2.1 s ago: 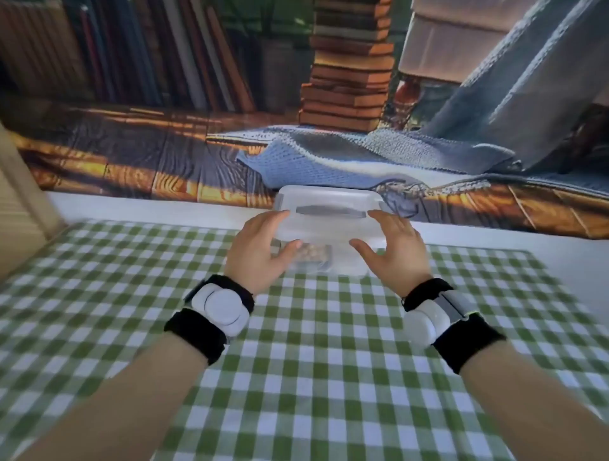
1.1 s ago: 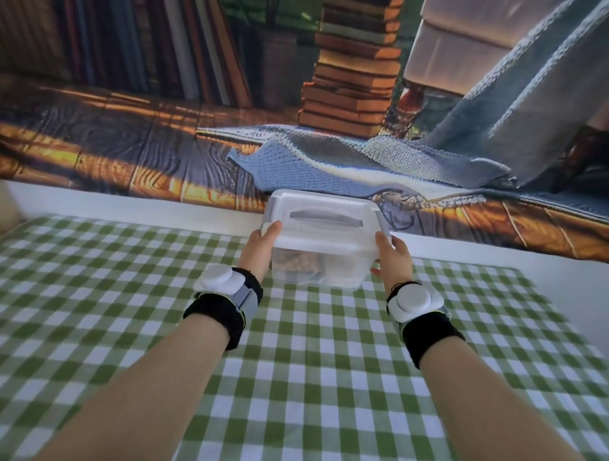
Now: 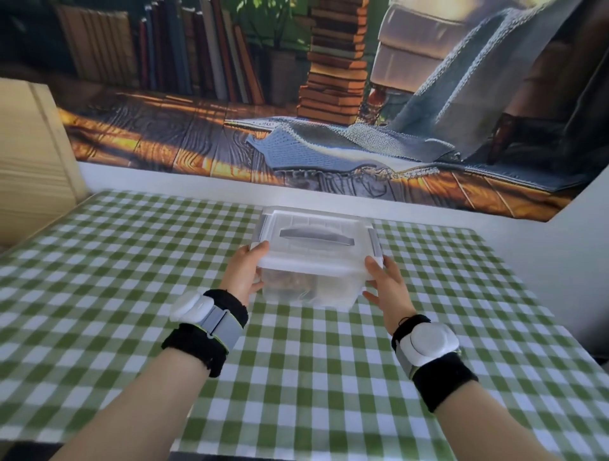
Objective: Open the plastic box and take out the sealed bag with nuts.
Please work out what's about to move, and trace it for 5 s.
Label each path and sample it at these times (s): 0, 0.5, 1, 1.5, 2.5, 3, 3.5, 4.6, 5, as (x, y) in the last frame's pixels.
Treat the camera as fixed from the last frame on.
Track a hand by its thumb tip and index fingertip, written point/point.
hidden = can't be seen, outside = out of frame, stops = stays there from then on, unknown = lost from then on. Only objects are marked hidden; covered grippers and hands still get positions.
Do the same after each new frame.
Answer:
plastic lid with grey handle: (317, 239) (317, 239) (318, 239) (317, 238) (318, 238) (311, 206) (192, 252) (191, 266) (191, 266)
clear zip bag of nuts: (288, 283) (294, 272) (294, 272) (294, 272) (294, 272) (294, 272) (294, 272) (284, 249) (282, 256)
left hand: (268, 241)/(269, 242) (278, 228)/(267, 229) (259, 224)/(260, 233) (243, 233)/(248, 240) (332, 236)/(308, 229) (319, 201)/(297, 206) (195, 246)/(171, 248) (278, 220)/(284, 205) (290, 224)/(294, 221)
right hand: (366, 257)/(378, 251) (364, 239)/(374, 231) (380, 236)/(383, 230) (386, 250)/(384, 230) (382, 232)/(373, 238) (377, 238)/(367, 251) (370, 246)/(368, 247) (316, 230)/(321, 224) (310, 237)/(308, 231)

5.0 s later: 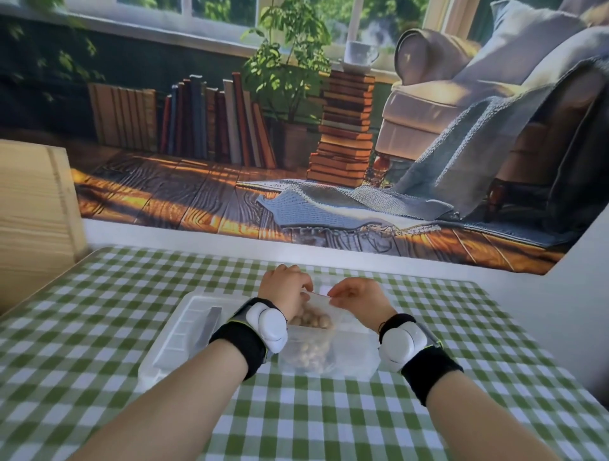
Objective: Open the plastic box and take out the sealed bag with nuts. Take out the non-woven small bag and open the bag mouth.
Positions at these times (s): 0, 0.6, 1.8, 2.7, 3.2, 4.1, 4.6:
clear zip bag of nuts: (311, 330) (321, 341) (319, 328) (315, 324) (314, 326) (317, 331) (312, 330)
small white non-woven bag: hidden hidden hidden hidden hidden (366, 288) (307, 410)
left hand: (308, 287)/(311, 284) (308, 299)/(308, 301) (302, 294)/(305, 299) (296, 320)/(303, 318) (304, 324)/(307, 322) (302, 330)/(308, 332) (285, 401)/(292, 404)
right hand: (330, 302)/(330, 297) (322, 302)/(321, 310) (335, 283)/(328, 291) (351, 290)/(345, 299) (355, 331)/(360, 327) (397, 284)/(406, 276) (335, 402)/(339, 400)

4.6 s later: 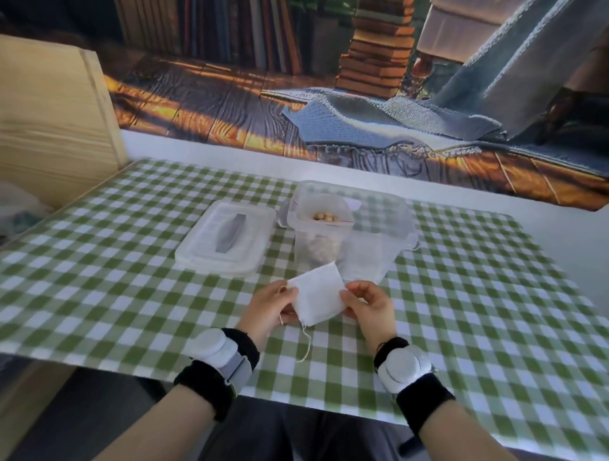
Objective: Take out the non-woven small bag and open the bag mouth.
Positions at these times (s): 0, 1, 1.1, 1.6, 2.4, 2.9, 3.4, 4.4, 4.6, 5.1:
small white non-woven bag: (316, 295) (299, 270) (307, 270) (311, 279) (303, 296) (308, 292) (305, 311) (307, 294) (304, 291) (299, 272)
small white non-woven bag: hidden (357, 257) (387, 210) (364, 246) (365, 252) (365, 252) (365, 252) (365, 252) (365, 252) hidden
left hand: (297, 285)/(303, 289) (276, 271)/(283, 270) (282, 271)/(288, 272) (291, 279)/(294, 272) (304, 274)/(299, 283) (301, 285)/(304, 278) (288, 258)/(295, 259) (328, 313)/(320, 289) (318, 307)/(312, 288) (320, 287)/(308, 263)
right hand: (342, 292)/(345, 290) (374, 254)/(374, 240) (408, 209)/(410, 193) (378, 227)/(365, 216) (297, 292)/(307, 285) (319, 292)/(316, 284) (317, 302)/(313, 297) (311, 303)/(311, 292) (307, 306)/(312, 296) (329, 220)/(325, 218)

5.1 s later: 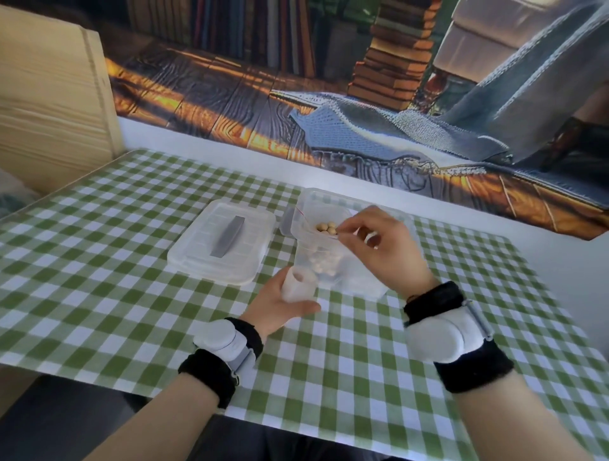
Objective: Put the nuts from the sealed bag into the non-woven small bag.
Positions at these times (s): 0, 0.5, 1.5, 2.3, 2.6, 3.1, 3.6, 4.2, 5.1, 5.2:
small white non-woven bag: (300, 285) (299, 283) (298, 281) (300, 284) (302, 286) (303, 292) (310, 293) stops
handful of round nuts: hidden hidden hidden (332, 218) (343, 232) (334, 273) (346, 282) (349, 298) (339, 289) (337, 277)
left hand: (321, 303)/(310, 276) (321, 299)/(311, 275) (319, 294)/(311, 272) (319, 298)/(311, 277) (323, 303)/(312, 279) (324, 308)/(318, 281) (331, 303)/(321, 285) (329, 301)/(319, 281) (332, 306)/(323, 287) (333, 305)/(323, 287)
right hand: (339, 235)/(335, 233) (327, 224)/(335, 235) (325, 232)/(331, 239) (320, 226)/(321, 228) (317, 233)/(316, 232) (305, 274)/(300, 266) (335, 253)/(325, 267) (333, 273)/(321, 276) (319, 273)/(316, 273) (311, 271)/(320, 276)

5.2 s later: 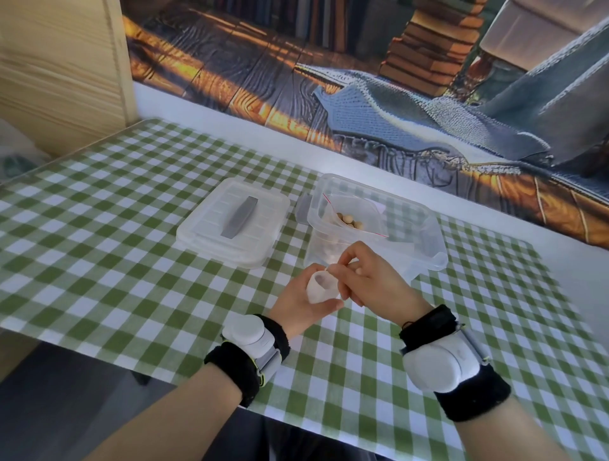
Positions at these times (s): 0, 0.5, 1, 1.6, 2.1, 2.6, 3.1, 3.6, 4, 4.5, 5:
handful of round nuts: (355, 272) (358, 265) (343, 275) (351, 274) (332, 277) hidden hidden hidden hidden hidden hidden
handful of round nuts: hidden hidden hidden hidden hidden hidden hidden hidden hidden (347, 265) (346, 301)
left hand: (346, 300)/(337, 280) (345, 299)/(334, 278) (345, 302)/(339, 278) (343, 304)/(341, 276) (338, 303)/(340, 271) (334, 303)/(334, 283) (333, 302)/(335, 282) (336, 301)/(338, 280) (339, 301)/(338, 280) (342, 303)/(337, 278) (347, 310)/(341, 282)
right hand: (328, 263)/(337, 268) (337, 256)/(331, 260) (321, 277)/(325, 266) (335, 275)/(331, 271) (327, 284)/(318, 263) (357, 214)/(351, 225) (335, 223)/(343, 232) (327, 219)/(335, 238) (339, 211)/(340, 223) (343, 270)/(331, 254) (332, 301)/(333, 309)

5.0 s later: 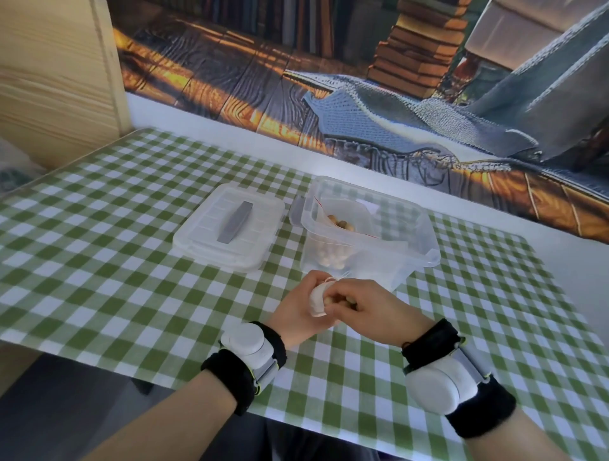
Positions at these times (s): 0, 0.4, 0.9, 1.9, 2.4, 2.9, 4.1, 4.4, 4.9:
handful of round nuts: (341, 301) (354, 278) (357, 269) (342, 268) (353, 266) (330, 275) hidden hidden hidden
left hand: (342, 310)/(336, 283) (330, 305)/(329, 280) (329, 305)/(329, 283) (332, 305)/(331, 282) (328, 305)/(328, 286) (330, 307)/(331, 284) (339, 308)/(330, 288) stops
right hand: (327, 302)/(328, 309) (341, 276)/(327, 274) (329, 274)/(338, 267) (331, 270)/(333, 262) (348, 260)/(336, 249) (330, 265)/(316, 243) (362, 200)/(339, 203) (331, 212)/(345, 232) (325, 232)/(325, 238)

